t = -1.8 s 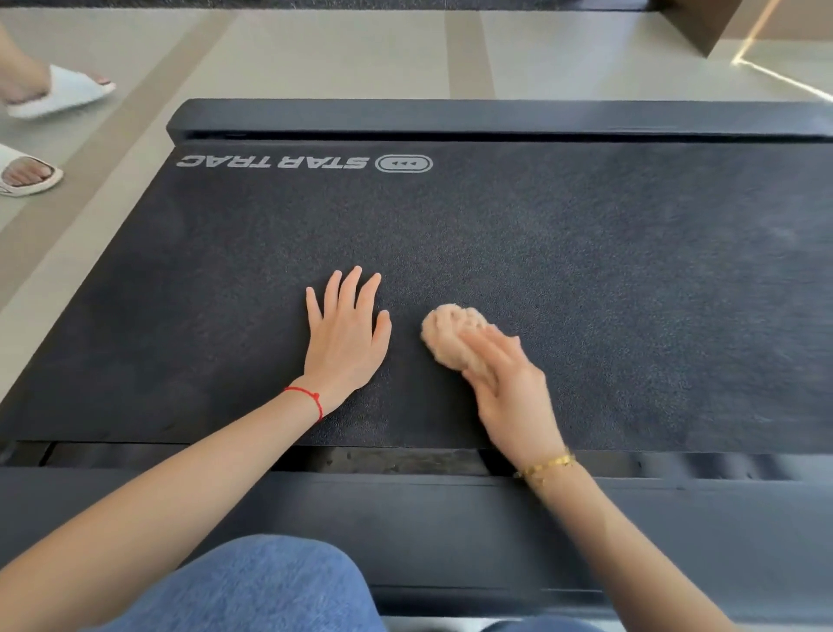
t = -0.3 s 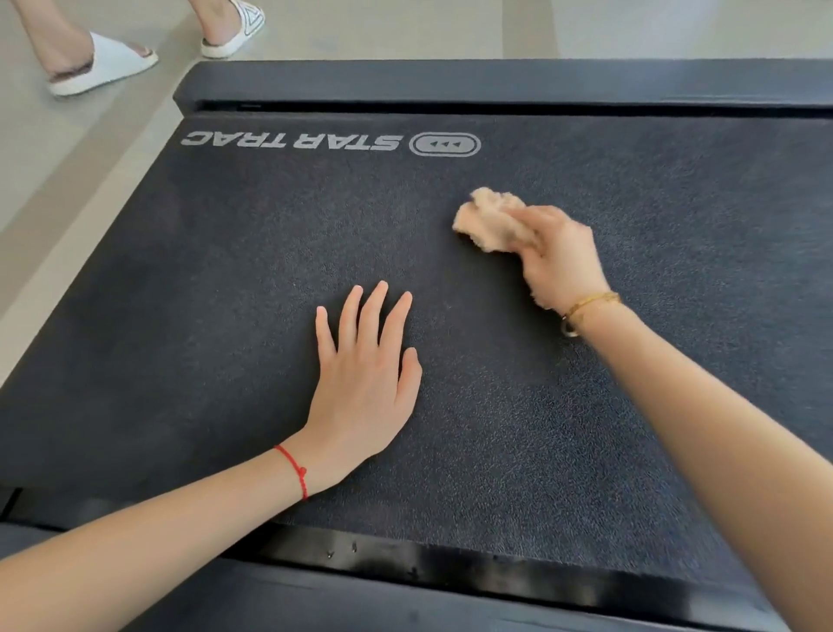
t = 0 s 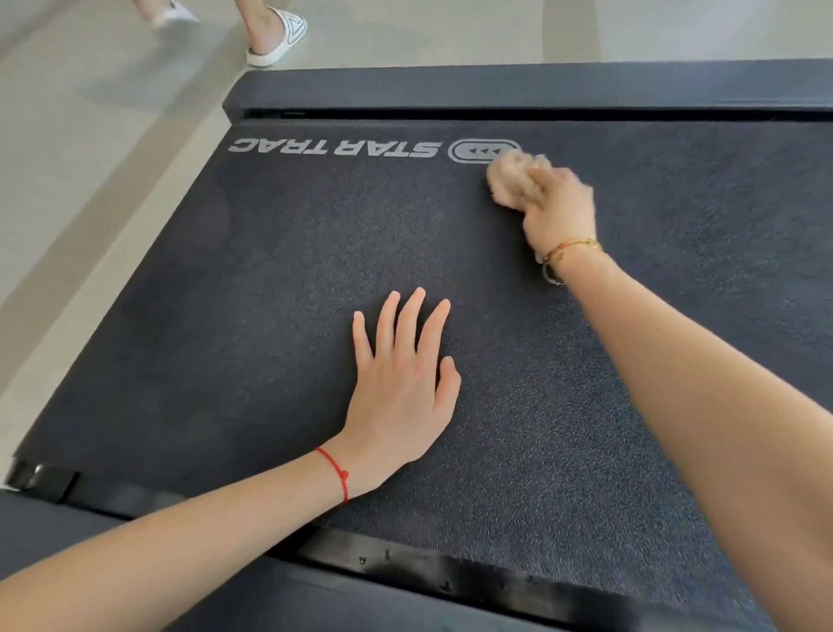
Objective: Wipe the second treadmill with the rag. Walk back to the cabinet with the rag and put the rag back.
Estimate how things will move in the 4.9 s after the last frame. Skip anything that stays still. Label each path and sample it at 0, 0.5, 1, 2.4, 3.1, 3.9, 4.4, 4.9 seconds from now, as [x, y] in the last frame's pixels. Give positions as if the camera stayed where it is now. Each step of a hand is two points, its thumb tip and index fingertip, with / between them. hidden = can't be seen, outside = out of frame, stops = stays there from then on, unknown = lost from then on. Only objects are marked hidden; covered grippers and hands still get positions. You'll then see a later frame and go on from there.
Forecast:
beige rag: [515, 179] [507, 237] [384, 277] [286, 399] [284, 402] [60, 161] hidden hidden
left hand: [444, 358]/[437, 305] [416, 376]/[418, 322] [303, 373]/[311, 321] [250, 350]/[263, 301] [221, 366]/[240, 325] outside unknown
right hand: [536, 205]/[532, 173] [551, 264]/[528, 230] [420, 290]/[397, 260] [304, 448]/[294, 391] [300, 441]/[294, 394] [93, 215]/[55, 132] unknown

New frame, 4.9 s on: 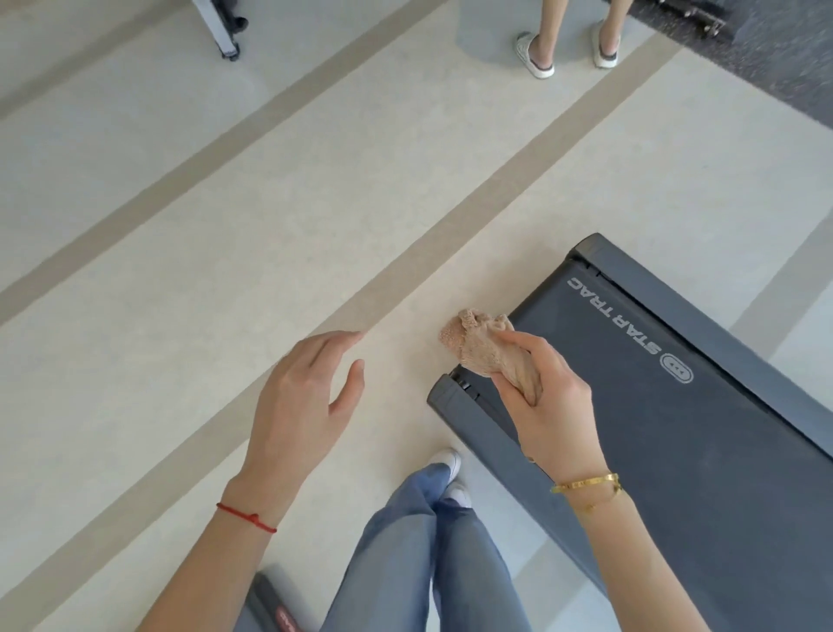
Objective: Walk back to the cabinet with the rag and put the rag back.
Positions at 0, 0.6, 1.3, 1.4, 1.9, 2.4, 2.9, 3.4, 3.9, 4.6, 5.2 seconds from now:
beige rag: [489, 349] [276, 454] outside outside outside outside outside outside outside outside outside
left hand: [351, 358]/[354, 336] [68, 577]/[68, 532] outside outside outside outside outside outside outside outside outside
right hand: [498, 379]/[499, 337] [312, 479]/[278, 432] outside outside outside outside outside outside outside outside outside

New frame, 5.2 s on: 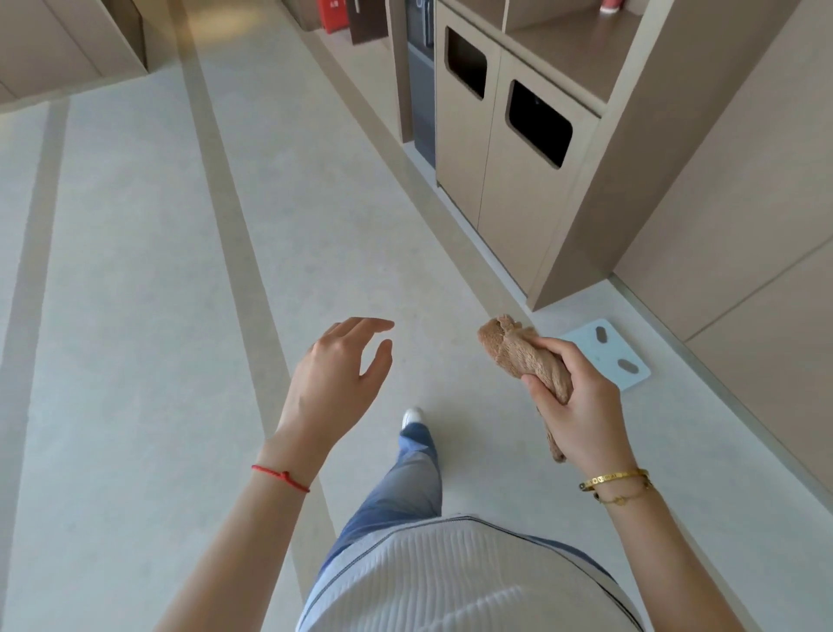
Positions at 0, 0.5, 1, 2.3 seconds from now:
beige rag: [525, 354] [498, 136] [535, 61] [592, 32]
left hand: [383, 341]/[389, 325] [401, 115]/[406, 111] [466, 44]/[472, 42] [545, 14]/[553, 18]
right hand: [527, 379]/[529, 342] [497, 155]/[503, 128] [533, 72]/[541, 55] [586, 41]/[606, 26]

